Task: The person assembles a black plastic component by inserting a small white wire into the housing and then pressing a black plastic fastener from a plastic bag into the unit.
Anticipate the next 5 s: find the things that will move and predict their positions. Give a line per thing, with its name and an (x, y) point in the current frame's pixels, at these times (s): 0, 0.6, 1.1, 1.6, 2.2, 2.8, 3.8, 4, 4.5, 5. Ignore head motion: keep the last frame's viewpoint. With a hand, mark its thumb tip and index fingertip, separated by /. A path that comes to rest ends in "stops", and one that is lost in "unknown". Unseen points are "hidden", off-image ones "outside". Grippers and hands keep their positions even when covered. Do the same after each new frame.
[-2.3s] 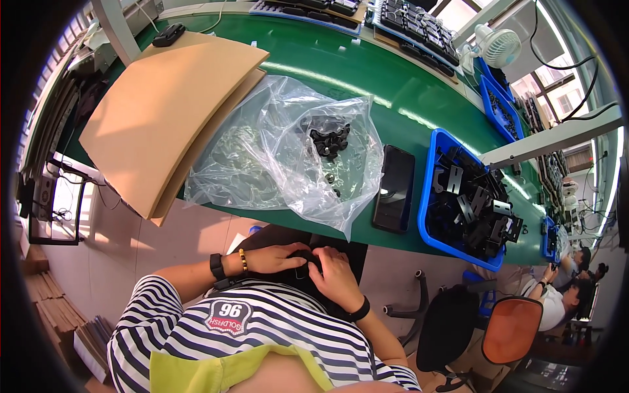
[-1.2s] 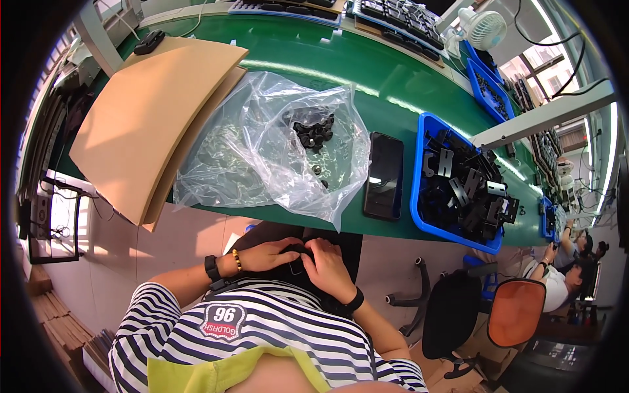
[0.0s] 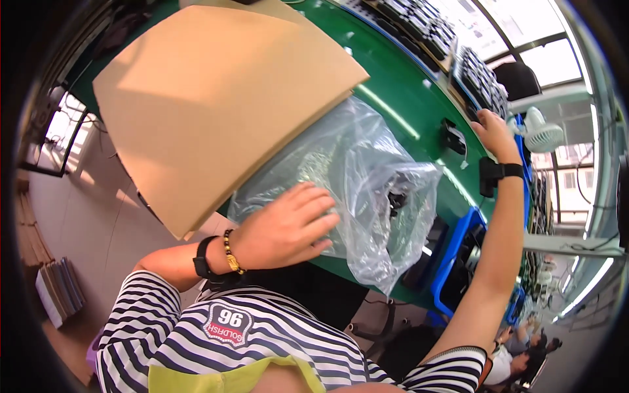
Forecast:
black plastic housing with white wire: hidden outside outside (378, 237) (324, 307) (325, 287) (338, 287) (341, 289) (334, 284) (319, 279)
black mounting bracket: hidden hidden hidden hidden hidden (479, 259) (350, 308) (345, 305) (341, 297) hidden
left hand: (324, 239)/(337, 214) (334, 249)/(337, 226) (332, 241)/(336, 223) (329, 256)/(346, 207) (329, 315)/(331, 295) (325, 283)/(328, 266) (333, 284)/(338, 271) (336, 289)/(339, 274) (336, 291)/(339, 274) (325, 293)/(327, 276)
right hand: (473, 121)/(478, 111) (248, 12)/outside (258, 5)/outside (374, 271)/(387, 199) (358, 328)/(374, 290) (476, 258)/(489, 256) (351, 313)/(354, 298) (343, 310)/(347, 298) (336, 309)/(343, 296) (404, 244)/(411, 237)

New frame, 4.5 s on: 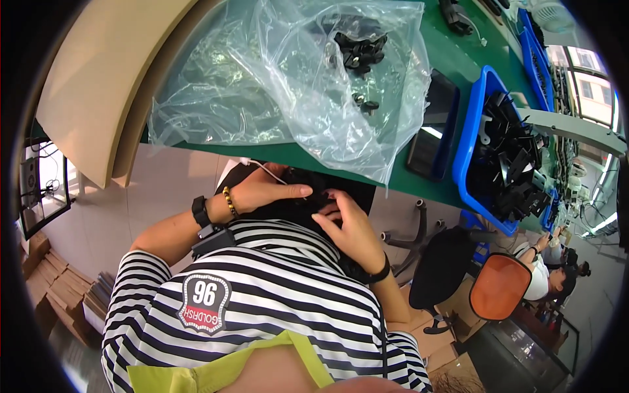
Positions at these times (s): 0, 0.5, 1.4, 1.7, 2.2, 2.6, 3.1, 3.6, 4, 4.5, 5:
black plastic housing with white wire: (306, 187) (291, 184) (297, 190) (296, 190) stops
small black plastic fastener: hidden hidden (343, 90) (404, 138) (325, 214) (318, 190) (309, 192) (307, 194) (307, 195) hidden hidden
left hand: (310, 195)/(316, 173) (301, 201)/(306, 180) (303, 205)/(307, 185) (300, 206)/(305, 187) (299, 205)/(304, 183) (299, 206)/(303, 183) (299, 211)/(301, 185) (299, 212)/(301, 187) (300, 212)/(300, 186) (304, 212)/(304, 184) (302, 212)/(308, 181)
right hand: (321, 219)/(328, 200) (370, 108)/(378, 96) (350, 108)/(344, 83) (399, 150)/(403, 122) (335, 218)/(327, 205) (318, 198)/(315, 184) (311, 199)/(311, 188) (308, 200)/(308, 189) (307, 201)/(307, 189) (308, 200)/(312, 191) (296, 189)/(311, 187)

